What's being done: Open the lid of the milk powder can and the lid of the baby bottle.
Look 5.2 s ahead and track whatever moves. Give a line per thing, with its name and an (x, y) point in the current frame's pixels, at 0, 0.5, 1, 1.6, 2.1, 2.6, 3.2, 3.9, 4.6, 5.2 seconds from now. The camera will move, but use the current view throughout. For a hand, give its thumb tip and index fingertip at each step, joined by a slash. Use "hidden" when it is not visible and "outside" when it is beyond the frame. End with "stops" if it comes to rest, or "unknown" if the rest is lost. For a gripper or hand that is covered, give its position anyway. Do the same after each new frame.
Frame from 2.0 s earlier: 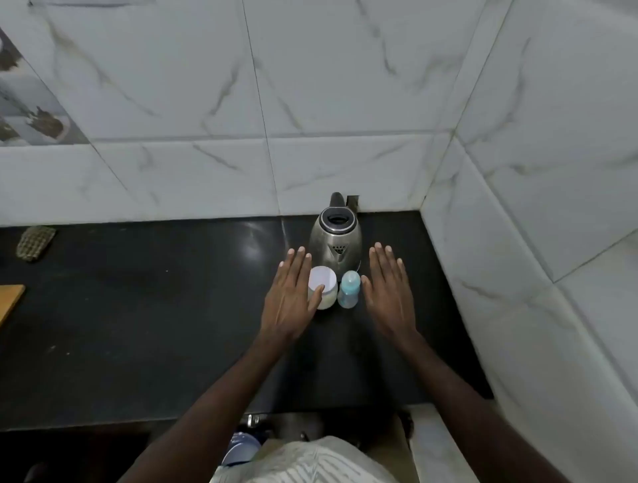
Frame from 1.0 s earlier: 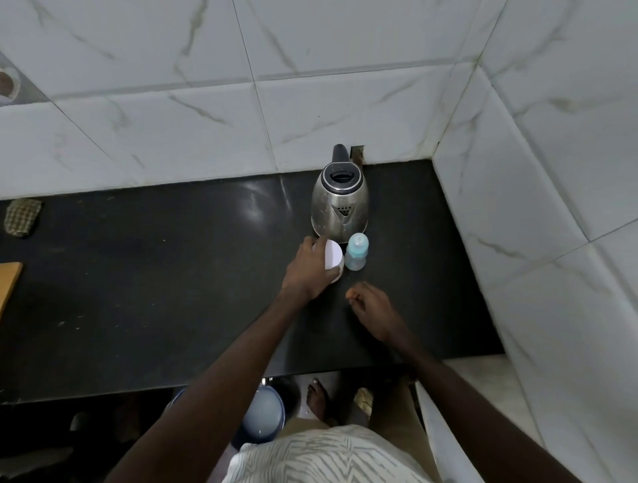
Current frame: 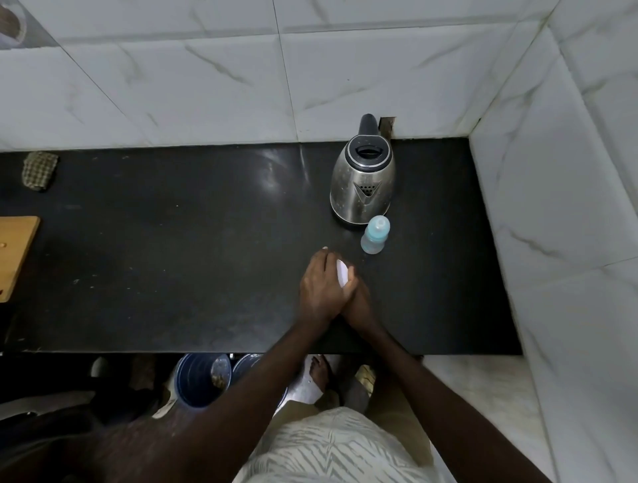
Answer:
round lavender jar lid: (340, 273) (336, 277) (335, 276) (295, 260) (296, 276) stops
clear baby bottle: (373, 243) (373, 243) (373, 243) (373, 243) (372, 243) (380, 271) (382, 279) (385, 288) (386, 291) hidden
clear dome bottle cap: (379, 224) (379, 224) (379, 224) (379, 224) (379, 225) (389, 258) (389, 276) (393, 277) (410, 289) hidden
teal bottle ring with nipple: (377, 232) (377, 232) (377, 232) (377, 232) (377, 233) (386, 264) (387, 280) stops
left hand: (349, 269)/(336, 262) (342, 293)/(336, 251) (339, 292)/(340, 258) (311, 260)/(284, 250) (309, 288)/(285, 267) (349, 336)/(352, 334) (396, 283)/(385, 272) (398, 286)/(384, 273) (400, 293)/(390, 277) (394, 283)/(384, 281)

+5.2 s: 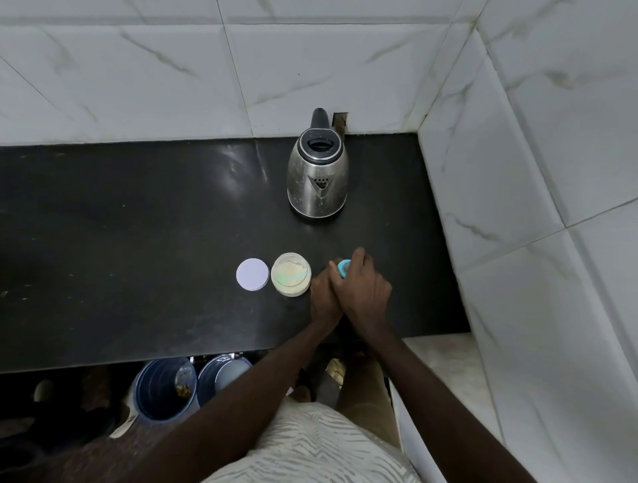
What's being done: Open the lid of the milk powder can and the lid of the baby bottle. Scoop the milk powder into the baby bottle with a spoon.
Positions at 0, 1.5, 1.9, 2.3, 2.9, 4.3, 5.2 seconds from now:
teal bottle ring with nipple: (345, 268) (344, 272) (347, 275) (354, 259) (385, 276) stops
left hand: (351, 272)/(343, 271) (354, 284)/(343, 268) (352, 287)/(343, 269) (362, 281)/(353, 264) (332, 299)/(329, 245) (303, 292)/(284, 264) (310, 296)/(287, 258)
right hand: (333, 262)/(355, 258) (359, 269)/(339, 269) (356, 278)/(336, 265) (355, 260)/(341, 249) (389, 289)/(386, 265) (300, 285)/(296, 278) (301, 275)/(298, 273)

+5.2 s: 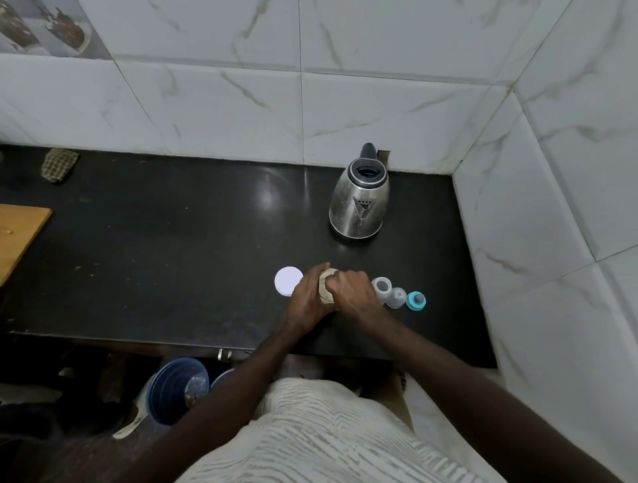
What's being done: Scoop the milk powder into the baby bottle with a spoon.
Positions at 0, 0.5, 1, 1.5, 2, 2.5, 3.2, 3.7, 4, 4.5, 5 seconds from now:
small milk powder jar: (328, 287) (327, 290) (333, 291) (339, 293) (342, 294) (342, 292) (339, 290) (336, 288) (337, 288) (333, 285) (323, 282)
small pale green scoop: hidden hidden hidden (342, 292) (344, 295) (346, 298) (344, 297) (345, 293) (341, 297) (344, 293) (386, 282)
left hand: (342, 304)/(325, 267) (340, 305)/(327, 270) (342, 311)/(329, 271) (342, 314)/(335, 272) (342, 313)/(337, 273) (341, 312)/(334, 272) (341, 312)/(331, 270) (338, 310)/(327, 269) (341, 309)/(326, 269) (338, 306)/(321, 268) (338, 302)/(312, 259)
right hand: (337, 283)/(334, 282) (335, 286)/(336, 284) (351, 313)/(346, 306) (360, 306)/(355, 300) (350, 301)/(347, 305) (359, 302)/(357, 300) (360, 302)/(358, 298) (360, 300)/(360, 296) (356, 301)/(354, 297) (359, 300)/(358, 298) (397, 296)/(399, 292)

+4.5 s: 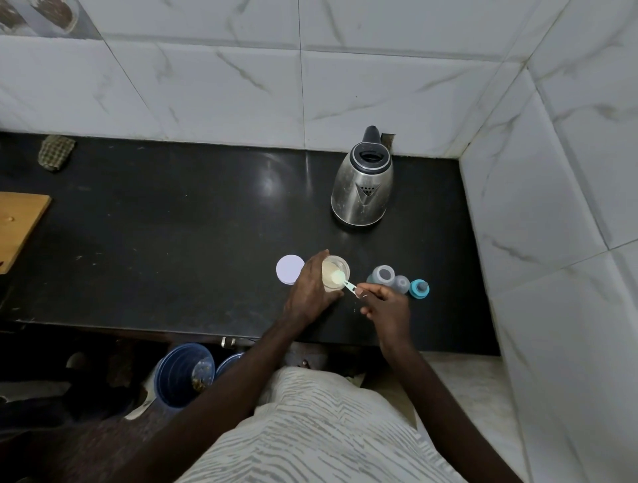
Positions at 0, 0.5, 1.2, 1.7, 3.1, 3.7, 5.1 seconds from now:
small pale green scoop: (346, 282) (390, 270) (397, 274) (394, 274) (393, 275) (395, 269) (322, 273)
left hand: (340, 295)/(323, 257) (340, 291)/(314, 248) (389, 288)/(378, 252) (392, 288)/(376, 252) (394, 287)/(375, 254) (391, 287)/(375, 251) (300, 258)/(306, 255)
right hand: (361, 289)/(361, 287) (400, 285)/(403, 281) (408, 284)/(410, 280) (404, 289)/(406, 284) (401, 301)/(405, 291) (407, 289)/(406, 283) (340, 269)/(337, 268)

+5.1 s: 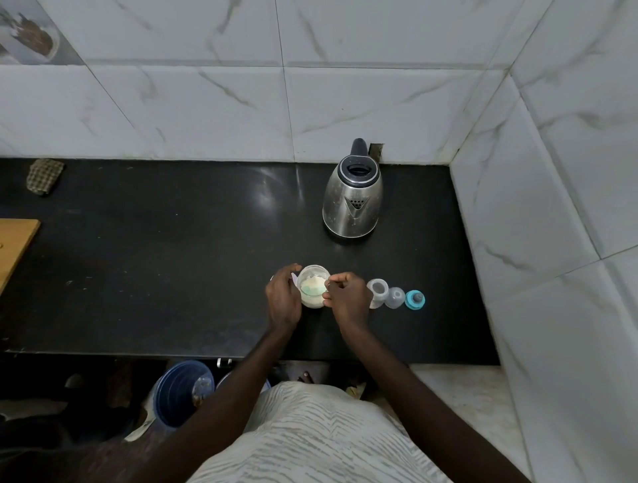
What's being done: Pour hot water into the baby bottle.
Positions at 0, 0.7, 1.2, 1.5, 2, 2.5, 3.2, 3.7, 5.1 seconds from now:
steel electric kettle: (353, 194) (358, 193) (358, 192) (367, 197) (376, 219) (377, 228) (381, 227) (384, 226) (383, 221)
left hand: (292, 275)/(298, 271) (345, 179)/(337, 191) (356, 167)/(340, 182) (371, 181)/(348, 187) (386, 233)/(355, 214) (385, 262)/(358, 229) stops
right hand: (332, 285)/(329, 284) (382, 169)/(379, 184) (349, 153)/(354, 162) (362, 166)/(364, 170) (380, 202)/(380, 197) (382, 225)/(388, 205) (384, 232)/(392, 209) stops

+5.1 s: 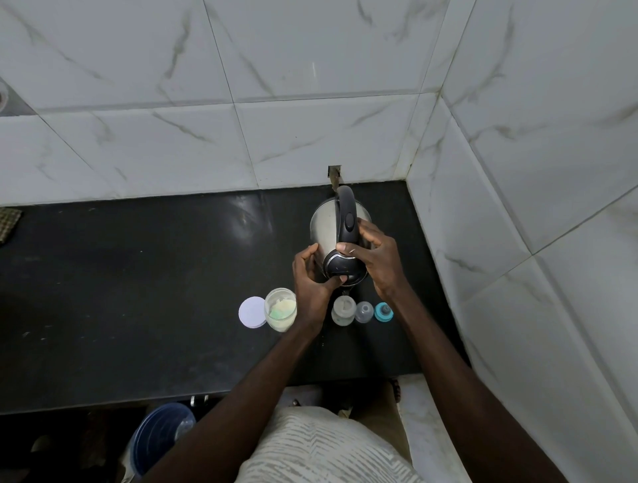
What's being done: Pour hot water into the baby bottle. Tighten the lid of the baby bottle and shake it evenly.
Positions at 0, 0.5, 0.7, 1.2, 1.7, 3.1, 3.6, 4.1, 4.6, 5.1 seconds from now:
teal bottle ring with nipple: (384, 312) (384, 312) (384, 312) (384, 312) (384, 312) (384, 312) (382, 317) (374, 292) (343, 303) (342, 305)
steel electric kettle: (340, 239) (340, 239) (340, 240) (340, 239) (334, 240) (310, 206) stops
left hand: (347, 282)/(319, 250) (346, 283)/(320, 250) (346, 284)/(319, 250) (346, 281)/(319, 250) (342, 270)/(315, 243) (300, 186)/(282, 188) (343, 329)/(350, 292) (353, 312)/(347, 304) (351, 316)/(343, 303) (352, 318)/(344, 303)
right hand: (339, 247)/(347, 224) (339, 247)/(347, 225) (338, 247)/(345, 226) (338, 245)/(346, 224) (331, 235)/(335, 219) (338, 200)/(335, 198) (384, 328)/(376, 309) (370, 303)/(373, 286) (342, 312)/(344, 293) (342, 316)/(342, 294)

